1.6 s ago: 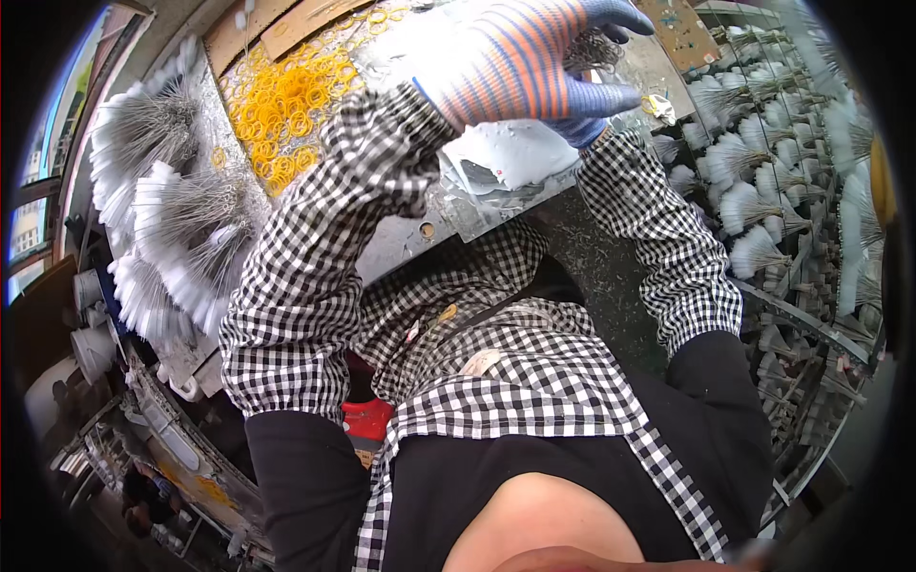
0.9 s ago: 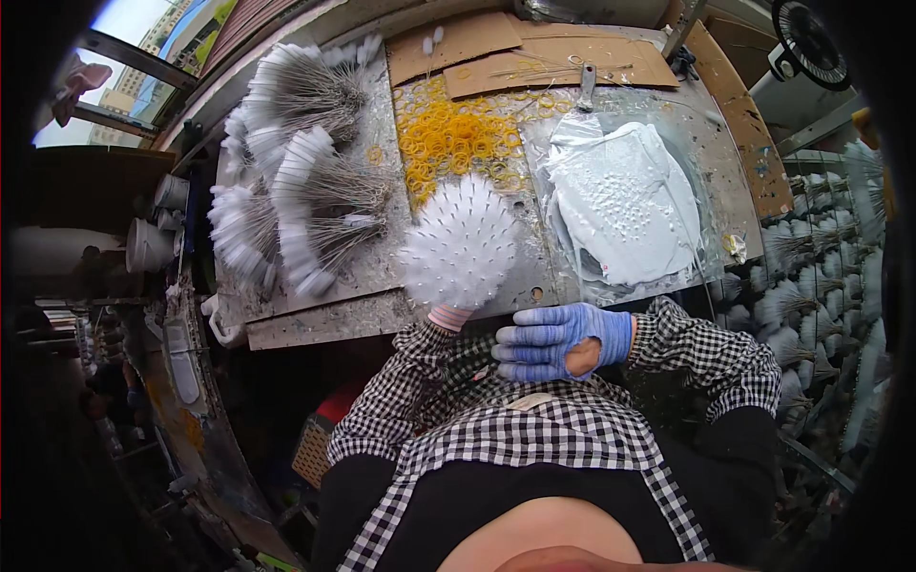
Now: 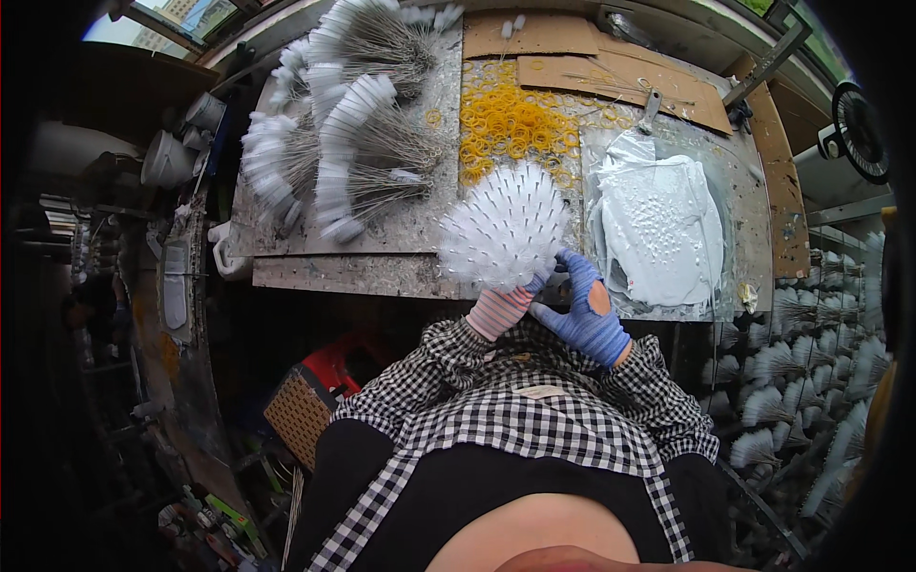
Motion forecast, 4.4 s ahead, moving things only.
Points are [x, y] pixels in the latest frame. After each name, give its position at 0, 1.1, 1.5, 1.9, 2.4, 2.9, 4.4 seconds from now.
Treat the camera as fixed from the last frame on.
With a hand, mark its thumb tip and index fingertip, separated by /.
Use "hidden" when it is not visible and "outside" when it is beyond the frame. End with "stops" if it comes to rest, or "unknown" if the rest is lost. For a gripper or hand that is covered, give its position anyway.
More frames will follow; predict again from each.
bundle of white-bristled wire brushes: [504, 229] [514, 244] [520, 232] [517, 227] [509, 209] [441, 256] [557, 215]
left hand: [542, 270]/[543, 250] [527, 279]/[535, 256] [517, 268]/[533, 255] [565, 280]/[571, 256] [573, 284]/[607, 250] [455, 212]/[458, 204] [593, 230]/[603, 211]
right hand: [538, 306]/[557, 255] [513, 285]/[509, 258] [520, 297]/[519, 265] [538, 296]/[536, 266] [574, 293]/[584, 275] [528, 149]/[530, 146] [583, 173]/[582, 130]

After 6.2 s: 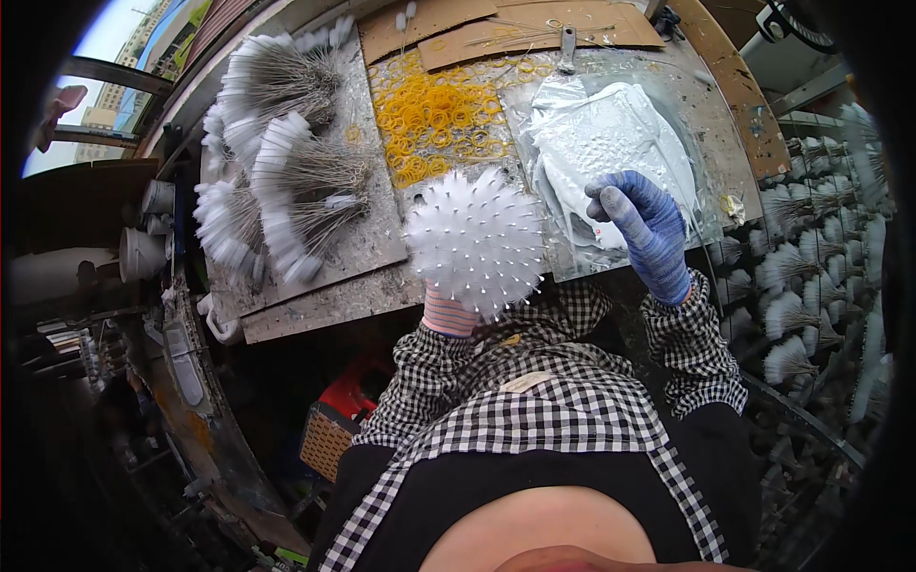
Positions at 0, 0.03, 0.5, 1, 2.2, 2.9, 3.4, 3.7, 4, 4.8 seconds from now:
bundle of white-bristled wire brushes: [474, 243] [483, 244] [462, 191] [497, 159] [644, 147] [634, 151] [637, 154] [638, 156] [640, 159] [569, 149]
yellow rubber band: hidden hidden [418, 138] [464, 97] hidden [638, 151] [638, 153] [637, 155] [637, 157] hidden
left hand: [436, 253]/[468, 229] [432, 240]/[467, 217] [468, 175]/[444, 137] [507, 148]/[506, 107] [641, 136]/[672, 130] [634, 148]/[660, 140] [634, 113]/[661, 96] [640, 125]/[661, 113] [633, 146]/[651, 139] [620, 86]/[624, 61]
right hand: [607, 195]/[591, 190] [609, 193]/[594, 189] [536, 234]/[534, 218] [545, 208]/[549, 190] [612, 156]/[613, 138] [611, 162]/[612, 152] [618, 142]/[628, 144] [625, 154]/[634, 160] [610, 170]/[605, 155] [610, 137]/[622, 124]

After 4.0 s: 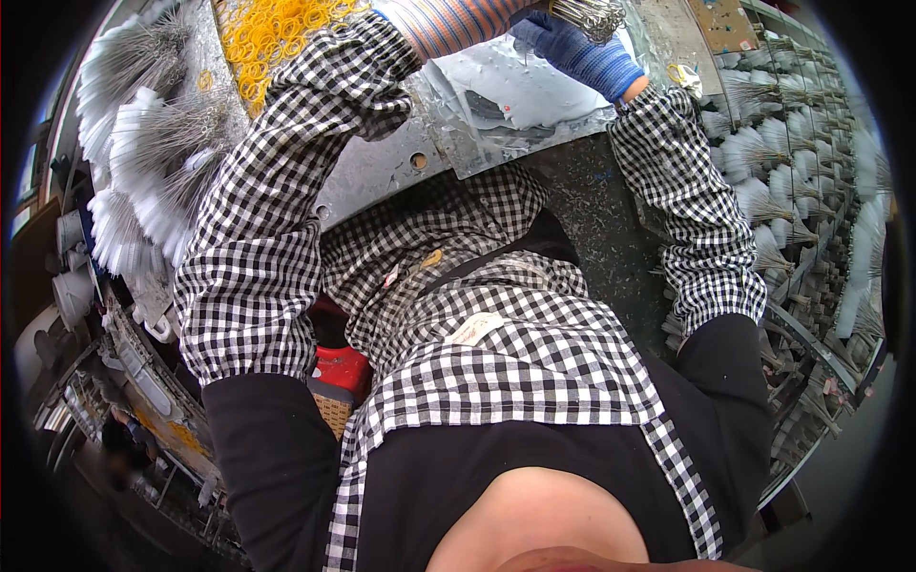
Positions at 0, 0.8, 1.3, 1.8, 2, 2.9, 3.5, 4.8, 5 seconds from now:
bundle of white-bristled wire brushes: [558, 14] [449, 10] [430, 8] [421, 8] [434, 3] [452, 4] [437, 8] [435, 9] [428, 6]
right hand: [520, 35]/[511, 20] outside [476, 2]/outside outside outside outside outside outside outside

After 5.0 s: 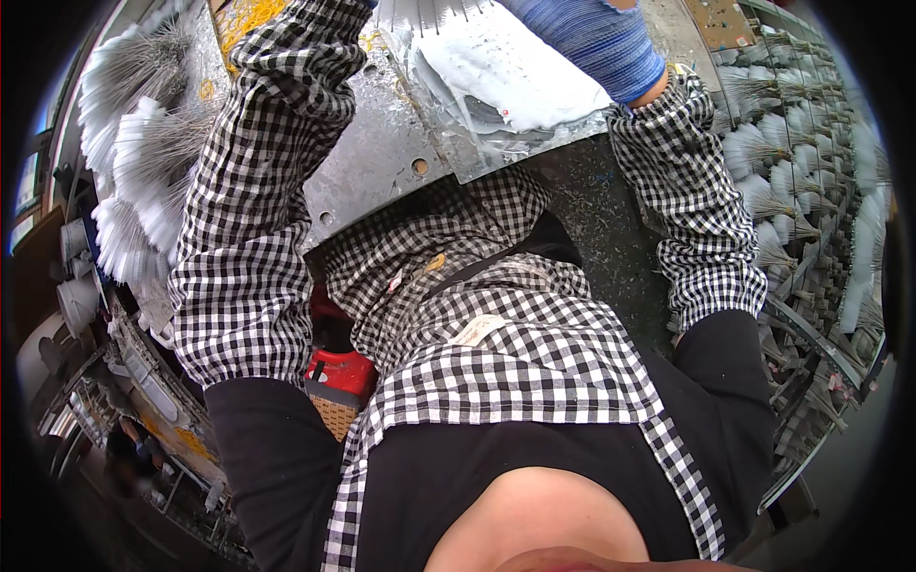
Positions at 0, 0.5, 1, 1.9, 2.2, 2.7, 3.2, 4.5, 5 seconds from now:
bundle of white-bristled wire brushes: [434, 11] [450, 11] [553, 16] [308, 96] [329, 159] [343, 145] [310, 143] [333, 113] [359, 50]
yellow rubber band: hidden hidden hidden hidden hidden hidden hidden [280, 55] outside
left hand: outside outside outside [270, 139]/[319, 101] [321, 181]/[343, 146] [310, 163]/[351, 130] [268, 179]/[298, 122] [367, 109]/[336, 55] [367, 51]/outside
right hand: outside outside [506, 11]/outside [575, 120]/[585, 121] [507, 140]/[514, 137] [486, 156]/[492, 147] [473, 162]/[482, 158] [424, 112]/[405, 96] [436, 101]/[433, 77]

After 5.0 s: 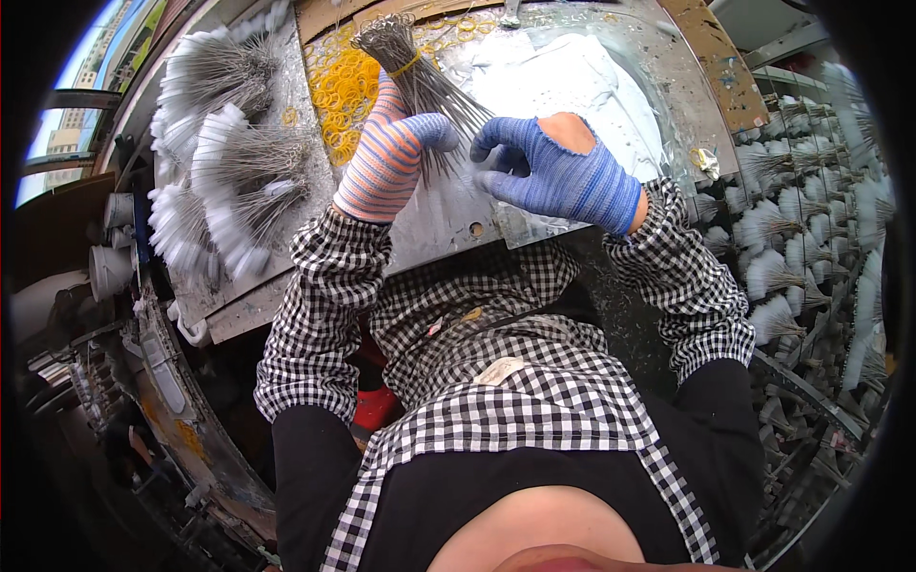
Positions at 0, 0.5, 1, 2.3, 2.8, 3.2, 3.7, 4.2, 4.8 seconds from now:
bundle of white-bristled wire brushes: [437, 126] [560, 70] [552, 99] [423, 170] [301, 397] [320, 449] [235, 444] [292, 512] [319, 465]
yellow rubber band: [404, 66] [605, 89] [600, 123] hidden hidden [296, 464] [198, 453] hidden hidden
left hand: [442, 128]/[438, 68] [579, 85]/[612, 60] [577, 109]/[611, 102] [383, 205]/[409, 175] [284, 426]/[282, 410] [302, 450]/[295, 452] [211, 434]/[202, 438] [266, 510]/[266, 515] [315, 457]/[309, 456]
right hand: [492, 178]/[491, 157] [572, 112]/[571, 96] [561, 124]/[558, 106] [535, 66]/[533, 44] [357, 237]/[349, 227] [339, 324]/[326, 313] [197, 425]/[179, 407] [157, 274]/[154, 258] [303, 349]/[284, 344]

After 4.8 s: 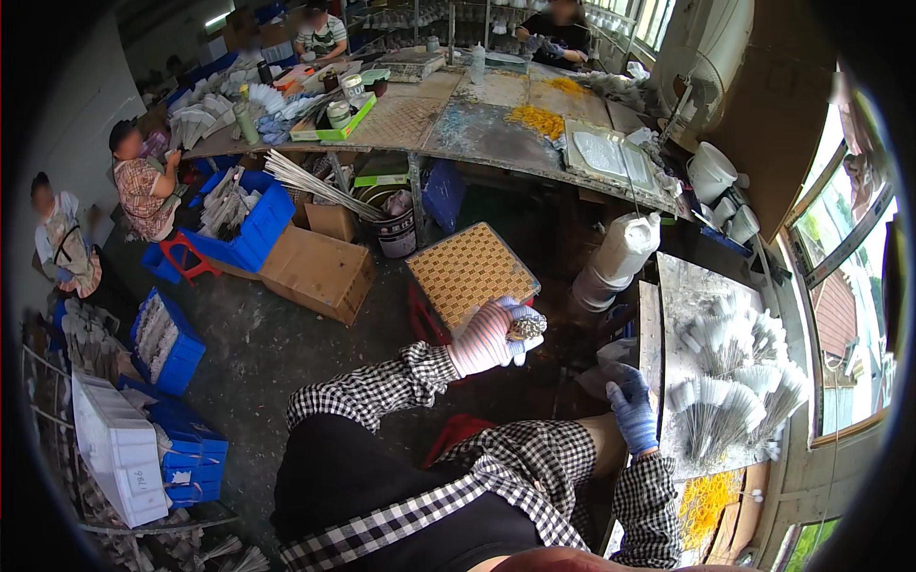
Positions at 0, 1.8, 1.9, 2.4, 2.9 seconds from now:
bundle of white-bristled wire brushes: [521, 329] [522, 352] stops
left hand: [536, 338]/[538, 329] [543, 367]/[553, 359] stops
right hand: [610, 386]/[620, 368] [648, 415]/[651, 402] [653, 419]/[656, 406] [655, 425]/[658, 413] [649, 428]/[654, 414]

